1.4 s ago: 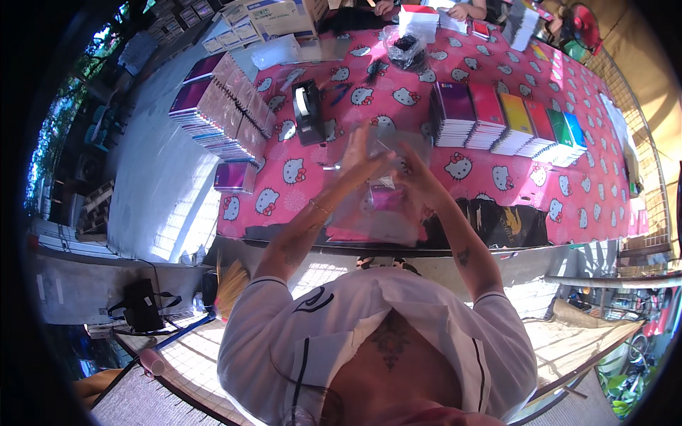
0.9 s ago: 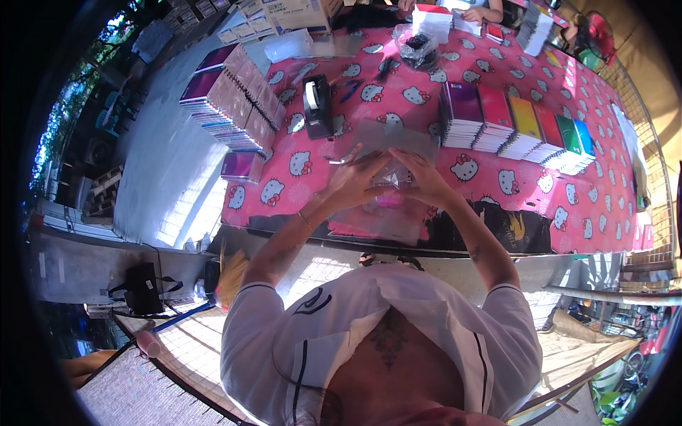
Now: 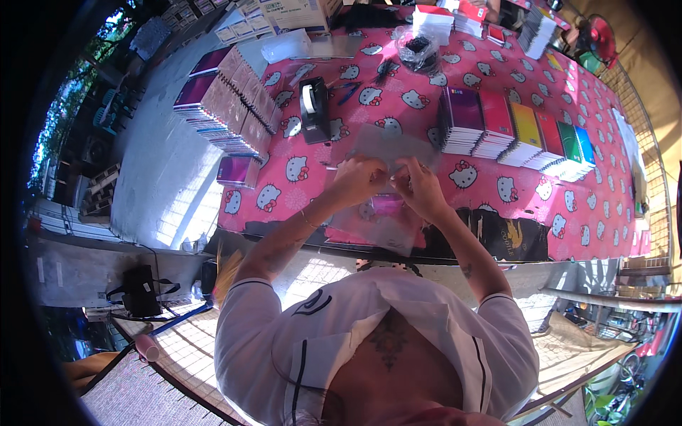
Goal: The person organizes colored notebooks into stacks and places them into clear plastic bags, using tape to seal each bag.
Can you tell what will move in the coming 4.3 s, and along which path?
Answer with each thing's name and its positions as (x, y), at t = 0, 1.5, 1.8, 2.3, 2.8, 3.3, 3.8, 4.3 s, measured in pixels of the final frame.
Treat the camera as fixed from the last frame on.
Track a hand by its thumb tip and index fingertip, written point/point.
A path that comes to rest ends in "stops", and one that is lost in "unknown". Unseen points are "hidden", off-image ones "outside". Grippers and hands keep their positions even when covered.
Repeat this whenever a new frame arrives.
plastic-wrapped notebook pack with purple cover: (386, 197) (390, 193) (390, 189) (297, 178) (236, 159) stops
green spiral notebook: (569, 141) (569, 141) (569, 141) (569, 141) (569, 141) (569, 141) (577, 142) (534, 213)
blue spiral notebook: (584, 145) (584, 145) (584, 145) (584, 145) (584, 145) (584, 145) (590, 148) (530, 200)
left hand: (384, 184)/(385, 168) (390, 168)/(386, 154) (368, 153)/(376, 147) (298, 187)/(281, 183) (230, 160)/(241, 171) (280, 143)/(256, 145) (573, 171)/(581, 155) (521, 236)/(527, 230)
right hand: (395, 187)/(395, 163) (400, 179)/(405, 165) (411, 176)/(413, 166) (420, 182)/(418, 172) (439, 201)/(440, 192) (433, 193)/(436, 177) (584, 170)/(586, 154) (545, 206)/(542, 199)

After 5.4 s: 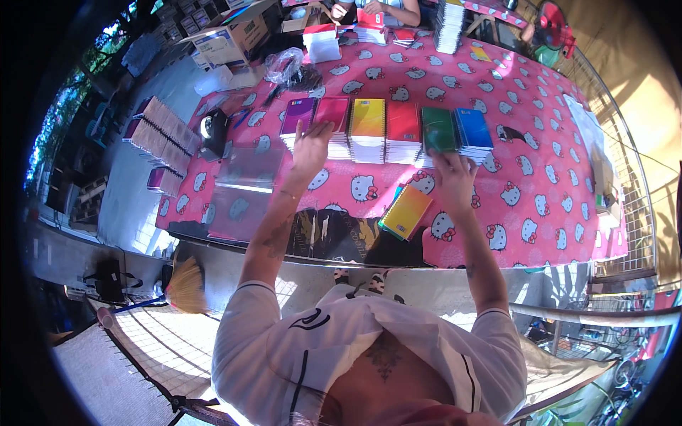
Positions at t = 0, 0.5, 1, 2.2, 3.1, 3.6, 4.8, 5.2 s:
bunch of assorted colored spiral notebooks: (405, 213) (405, 213) (405, 213) (403, 209) (397, 212) (377, 230) (342, 210) (341, 210)
blue spiral notebook: (474, 128) (477, 129) (408, 210) hidden (413, 196) (413, 196) hidden hidden
pink spiral notebook: (331, 114) (405, 211) hidden hidden hidden hidden hidden hidden
yellow spiral notebook: (368, 117) (368, 117) (368, 117) (413, 199) (407, 216) (381, 229) hidden hidden
purple spiral notebook: (298, 115) (298, 115) (298, 115) hidden (393, 206) (350, 211) hidden hidden
left hand: (322, 138)/(326, 121) (391, 190)/(392, 170) (324, 135)/(324, 123) (374, 210)/(388, 193) (386, 207)/(385, 201) (342, 195)/(348, 187) (335, 229)/(331, 195) (341, 231)/(334, 196)
right hand: (436, 170)/(433, 155) (486, 155)/(486, 133) (397, 233)/(399, 221) (425, 196)/(421, 186) (401, 203)/(408, 201) (384, 225)/(384, 216) (338, 230)/(362, 193) (326, 226)/(352, 190)

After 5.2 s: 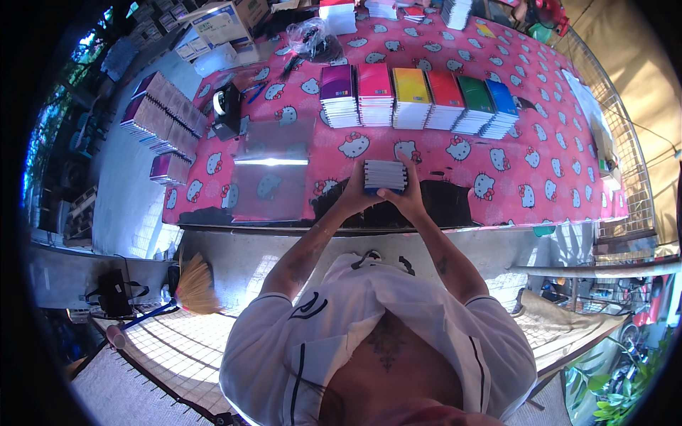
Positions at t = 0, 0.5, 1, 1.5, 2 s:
bunch of assorted colored spiral notebooks: (385, 177) (396, 169) (359, 172) (281, 161) (287, 160)
left hand: (387, 197)/(375, 163) (407, 192)/(391, 138) (362, 184)/(341, 159) (270, 148)/(268, 157) (263, 142)/(268, 154)
right hand: (376, 192)/(397, 154) (378, 185)/(393, 162) (357, 188)/(369, 156) (310, 186)/(312, 150) (304, 159)/(312, 157)

